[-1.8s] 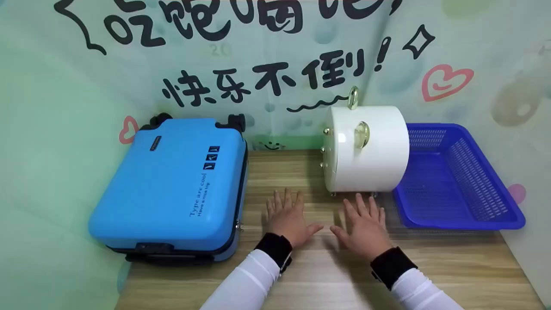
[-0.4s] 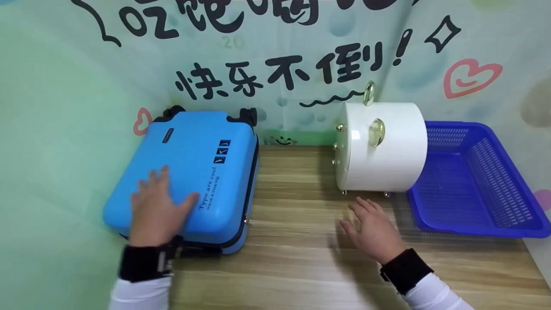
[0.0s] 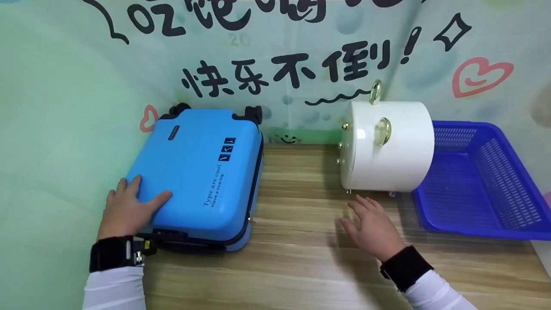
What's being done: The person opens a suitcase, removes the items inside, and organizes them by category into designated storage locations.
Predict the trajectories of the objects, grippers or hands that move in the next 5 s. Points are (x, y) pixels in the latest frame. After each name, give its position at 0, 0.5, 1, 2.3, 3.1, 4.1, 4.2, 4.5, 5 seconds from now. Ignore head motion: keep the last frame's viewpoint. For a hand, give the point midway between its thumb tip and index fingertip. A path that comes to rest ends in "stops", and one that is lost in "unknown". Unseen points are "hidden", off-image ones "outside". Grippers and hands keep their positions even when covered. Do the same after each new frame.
blue hard-shell suitcase: (196, 176) (198, 176) (205, 179) (218, 186) (225, 185) (231, 183) stops
left hand: (154, 177) (154, 175) (168, 184) (236, 204) (253, 196) (234, 212) (236, 211) (236, 210) (243, 207)
right hand: (343, 205) (339, 204) (337, 198) (301, 192) (308, 196) (315, 187) (317, 191) (315, 199) (315, 185)

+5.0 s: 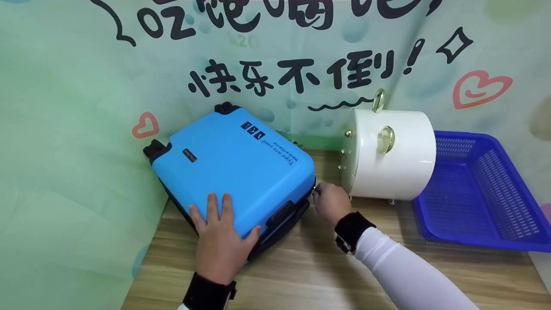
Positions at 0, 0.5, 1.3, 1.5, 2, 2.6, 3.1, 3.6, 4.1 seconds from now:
left hand: (241, 205) (245, 203) (185, 154) (184, 149) (182, 150) (188, 165) (191, 174) (199, 182) (201, 184)
right hand: (314, 189) (304, 205) (306, 199) (306, 199) (299, 208) (304, 197) (304, 197) (308, 188) (308, 188)

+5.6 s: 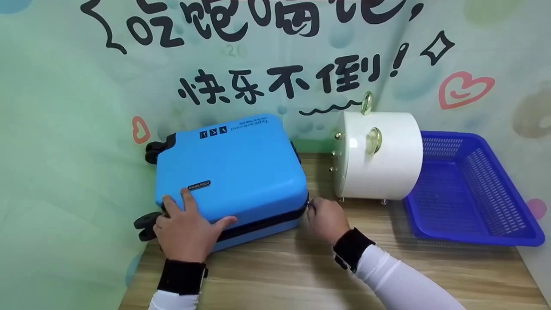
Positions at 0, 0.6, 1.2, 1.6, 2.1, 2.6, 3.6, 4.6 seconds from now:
left hand: (207, 198) (212, 198) (215, 199) (218, 199) (226, 205) (243, 211) (186, 198) (203, 203)

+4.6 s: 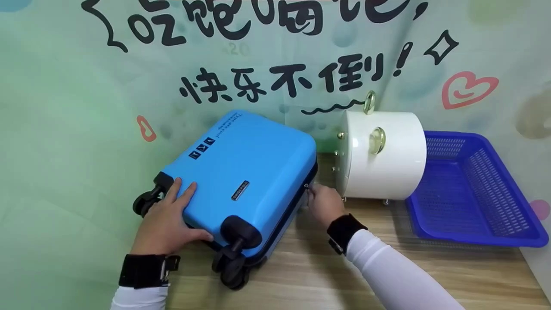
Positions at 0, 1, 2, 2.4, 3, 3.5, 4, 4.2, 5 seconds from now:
left hand: (204, 201) (211, 201) (199, 189) (198, 189) (205, 195) (211, 196) (213, 199) stops

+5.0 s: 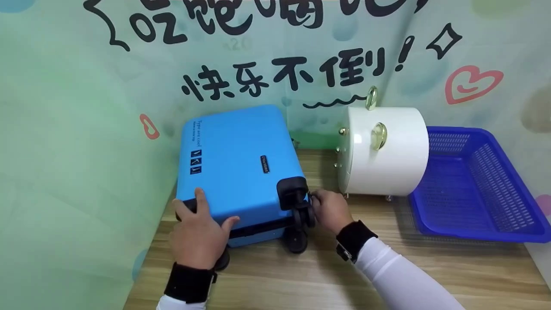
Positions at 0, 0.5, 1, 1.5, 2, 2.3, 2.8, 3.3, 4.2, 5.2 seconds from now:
left hand: (217, 195) (217, 196) (218, 198) (220, 198) (222, 201) (201, 202) (210, 206) (210, 207) (224, 207) (245, 206)
right hand: (310, 192) (311, 193) (314, 198) (317, 205) (318, 200) (319, 194) (319, 196) (313, 204) (307, 192) (306, 188)

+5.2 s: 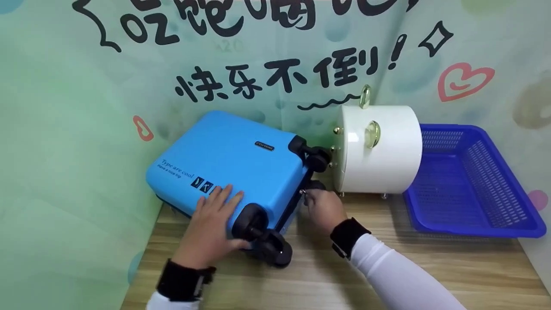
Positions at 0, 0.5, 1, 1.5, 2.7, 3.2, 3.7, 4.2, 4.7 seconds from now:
blue hard-shell suitcase: (229, 175) (228, 175) (226, 178) (224, 180) (224, 181) (225, 181) (225, 182) (224, 183) (221, 185)
left hand: (243, 210) (233, 207) (243, 205) (254, 200) (240, 197) (228, 197) (195, 201) (196, 205) (208, 209)
right hand: (304, 190) (302, 193) (301, 199) (307, 211) (309, 220) (312, 217) (309, 223) (306, 217) (308, 195)

